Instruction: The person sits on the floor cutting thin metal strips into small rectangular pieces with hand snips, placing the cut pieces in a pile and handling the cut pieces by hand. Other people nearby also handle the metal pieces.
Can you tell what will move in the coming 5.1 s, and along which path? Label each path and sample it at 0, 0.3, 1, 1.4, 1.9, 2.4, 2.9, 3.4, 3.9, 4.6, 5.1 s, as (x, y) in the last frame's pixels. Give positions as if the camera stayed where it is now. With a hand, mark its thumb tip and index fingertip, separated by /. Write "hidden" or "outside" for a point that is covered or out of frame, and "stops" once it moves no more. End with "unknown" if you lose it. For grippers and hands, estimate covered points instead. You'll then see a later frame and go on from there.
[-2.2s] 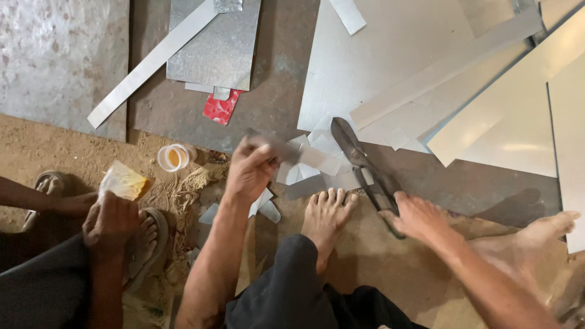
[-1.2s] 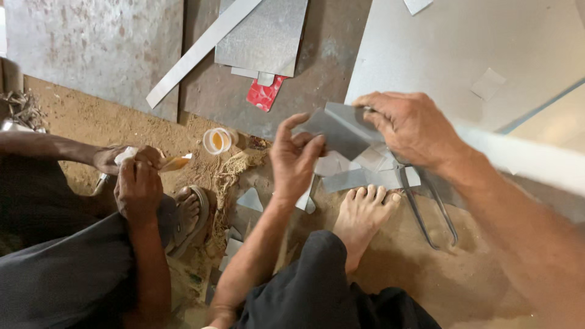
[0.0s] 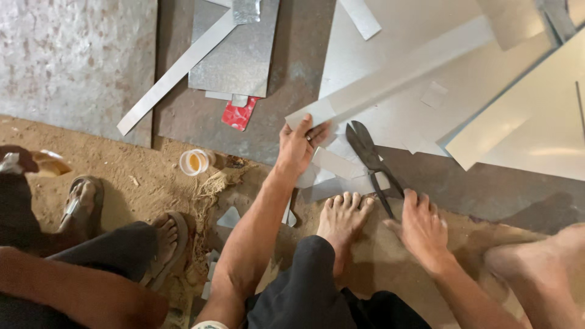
black metal hand snips: (377, 169) (386, 173) (388, 182) (389, 178) (389, 173) (392, 173) (392, 173) (392, 173) (392, 173) (392, 173) (393, 178)
long thin metal strip: (393, 73) (379, 68) (403, 87) (421, 108) (426, 111) (448, 105) (453, 99) (441, 158) (408, 191) (417, 208) (372, 115)
small stack of rectangular metal pieces: (309, 117) (311, 110) (330, 124) (346, 135) (346, 140) (320, 168) (321, 175) (308, 172) (331, 155) (344, 170) (318, 132)
left hand: (308, 116)/(311, 113) (310, 111)/(313, 108) (331, 125)/(333, 124) (344, 137)/(347, 136) (345, 141)/(341, 135) (313, 163)/(319, 159) (318, 166)/(320, 160) (301, 157)/(299, 151) (327, 155)/(320, 151) (341, 170)/(333, 164) (317, 138)/(319, 136)
right hand: (382, 214)/(404, 187) (399, 226)/(411, 214) (396, 230)/(391, 227) (393, 227)/(392, 208) (391, 214)/(401, 218) (471, 152)/(466, 133) (415, 118)/(402, 106) (384, 150)/(384, 117) (350, 183)/(359, 149) (355, 192)/(361, 162) (402, 216)/(425, 193)

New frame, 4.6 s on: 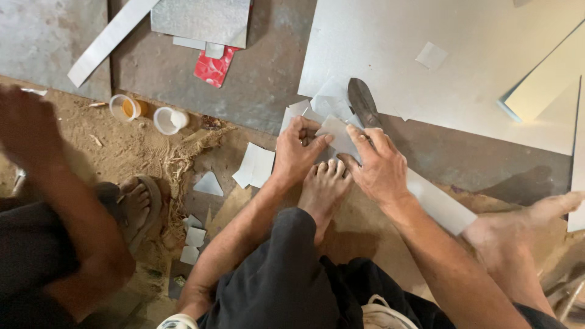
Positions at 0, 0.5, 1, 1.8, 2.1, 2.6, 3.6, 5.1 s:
black metal hand snips: (371, 123) (379, 146) (375, 147) (368, 140) (370, 138) (371, 132) (371, 132) (369, 147)
long thin metal strip: (402, 178) (363, 75) (359, 57) (382, 74) (407, 67) (404, 74) (357, 153) (317, 69)
small stack of rectangular metal pieces: (329, 135) (304, 92) (308, 83) (326, 96) (300, 111) (299, 131) (320, 134) (290, 86)
left hand: (326, 135)/(318, 128) (302, 98)/(305, 96) (309, 87)/(309, 86) (327, 101)/(325, 100) (300, 110)/(300, 105) (298, 137)/(297, 126) (313, 128)/(307, 110) (291, 88)/(290, 85)
right hand: (339, 159)/(348, 127) (385, 184)/(410, 162) (387, 203)/(397, 205) (373, 182)/(383, 196) (382, 175)/(404, 178) (415, 88)/(416, 60) (359, 158)/(351, 127) (384, 202)/(390, 201)

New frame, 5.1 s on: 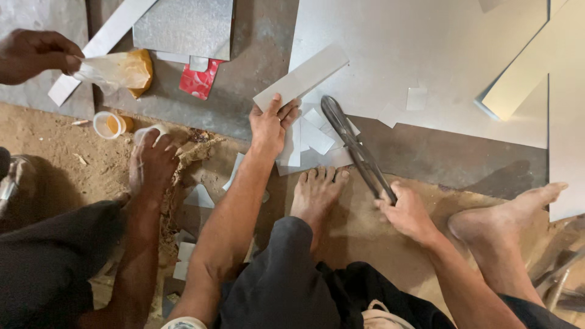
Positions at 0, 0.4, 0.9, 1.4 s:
black metal hand snips: (357, 151) (353, 147) (360, 137) (361, 132)
long thin metal strip: (302, 78) (331, 92) (354, 84) (371, 88)
small stack of rectangular metal pieces: (276, 95) (304, 108) (302, 117) (288, 134)
left hand: (278, 97)/(277, 95) (303, 111)/(304, 110) (296, 119)/(293, 113) (281, 139)/(283, 132)
right hand: (375, 205)/(381, 203) (369, 201)/(366, 192) (374, 179)/(390, 180) (367, 102)/(366, 78)

